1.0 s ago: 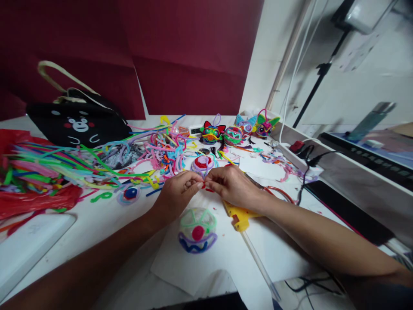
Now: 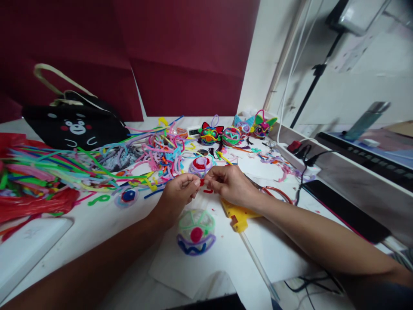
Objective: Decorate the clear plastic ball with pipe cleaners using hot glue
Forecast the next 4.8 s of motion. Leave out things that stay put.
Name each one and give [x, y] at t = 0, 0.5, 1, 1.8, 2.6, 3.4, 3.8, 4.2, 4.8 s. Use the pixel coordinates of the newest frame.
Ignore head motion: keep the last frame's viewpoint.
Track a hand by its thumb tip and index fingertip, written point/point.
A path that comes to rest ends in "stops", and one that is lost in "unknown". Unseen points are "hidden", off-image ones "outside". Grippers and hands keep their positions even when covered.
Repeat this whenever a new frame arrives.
left hand: [201, 181]/[200, 185] [200, 184]/[199, 189] [201, 180]/[199, 184] [199, 183]/[198, 185] [200, 183]/[198, 184] [199, 178]/[197, 191] [199, 177]/[197, 187] [198, 178]/[197, 190] [195, 178]/[194, 191]

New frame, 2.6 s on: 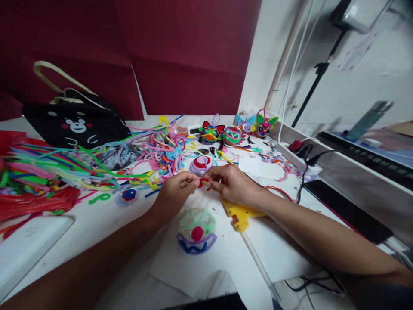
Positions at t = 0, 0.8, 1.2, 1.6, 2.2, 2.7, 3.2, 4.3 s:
left hand: [201, 182]/[199, 183] [200, 177]/[198, 190] [200, 177]/[198, 186] [198, 177]/[198, 189] [196, 177]/[194, 190] [195, 177]/[194, 190] [197, 178]/[196, 190] [205, 178]/[204, 177]
right hand: [211, 185]/[205, 185] [209, 184]/[209, 185] [209, 186]/[216, 187] [208, 182]/[213, 182] [211, 181]/[213, 181] [211, 179]/[213, 181] [209, 180]/[210, 180] [207, 187]/[209, 185]

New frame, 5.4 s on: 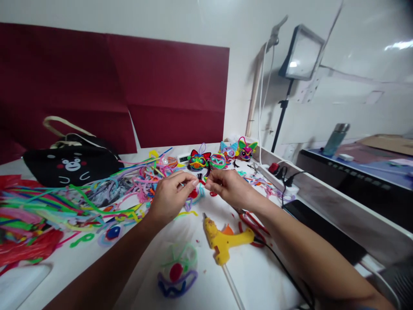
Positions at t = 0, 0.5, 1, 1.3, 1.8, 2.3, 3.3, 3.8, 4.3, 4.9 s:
right hand: [206, 185]/[210, 191] [207, 173]/[210, 179] [204, 180]/[208, 184] [211, 189]/[210, 192] [205, 175]/[207, 181] [205, 183]/[205, 186] [201, 182]/[204, 185] [200, 183]/[201, 184] [201, 181]/[204, 184] [196, 183]/[201, 183]

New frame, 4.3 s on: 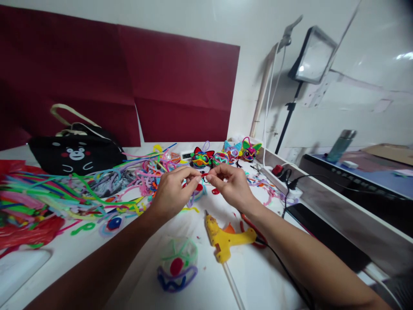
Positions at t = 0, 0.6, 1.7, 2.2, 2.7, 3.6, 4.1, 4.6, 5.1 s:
right hand: [206, 176]/[209, 180] [202, 177]/[206, 178] [206, 177]/[208, 180] [205, 179]/[205, 182] [206, 179]/[208, 183] [205, 180]/[205, 183] [205, 179]/[207, 180] [199, 181]/[203, 177] [204, 180]/[205, 181]

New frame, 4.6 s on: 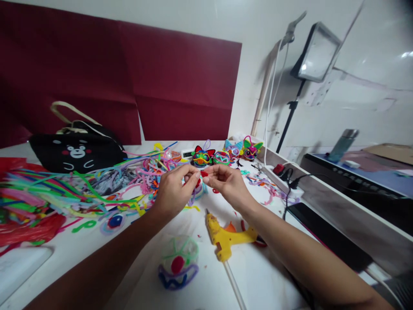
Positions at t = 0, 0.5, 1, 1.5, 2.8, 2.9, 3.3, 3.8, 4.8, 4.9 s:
red pipe cleaner: [204, 174] [203, 176] [205, 177] [202, 177] [204, 177] [204, 177] [202, 176] [198, 185] [193, 196] [194, 196]
left hand: [197, 174]/[199, 176] [200, 177]/[201, 180] [201, 177]/[203, 181] [198, 175]/[201, 179] [202, 176]/[202, 179] [202, 175]/[202, 178] [196, 174]/[199, 176] [191, 184]/[198, 182] [192, 195]/[190, 203] [193, 196]/[191, 203]
right hand: [200, 179]/[204, 175] [205, 178]/[206, 180] [204, 178]/[209, 177] [201, 181]/[205, 178] [203, 179]/[209, 182] [202, 178]/[209, 182] [206, 175]/[207, 179] [202, 185]/[205, 189] [191, 202]/[200, 203] [191, 201]/[201, 204]

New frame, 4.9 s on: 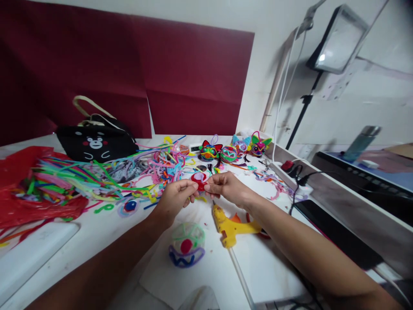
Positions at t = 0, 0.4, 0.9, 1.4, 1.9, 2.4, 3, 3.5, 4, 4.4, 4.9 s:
red-handled scissors: [250, 215] [250, 215] [250, 215] [250, 215] [250, 215] [250, 215] [250, 215] [252, 208] [254, 208] [257, 204] [247, 203]
left hand: [200, 186]/[199, 193] [202, 187]/[200, 191] [197, 183]/[193, 188] [197, 184]/[194, 189] [200, 187]/[197, 190] [198, 186]/[197, 192] [199, 188]/[197, 191] [199, 189]/[197, 192] [201, 191]/[198, 193] [202, 191]/[198, 193] [205, 193]/[202, 194]
right hand: [199, 190]/[208, 194] [199, 191]/[210, 195] [208, 186]/[212, 189] [248, 235]/[242, 241] [253, 270]/[248, 272] [245, 231]/[234, 224] [272, 225]/[265, 222] [273, 227]/[262, 220] [269, 225]/[261, 215] [275, 219]/[268, 207] [249, 216]/[245, 199]

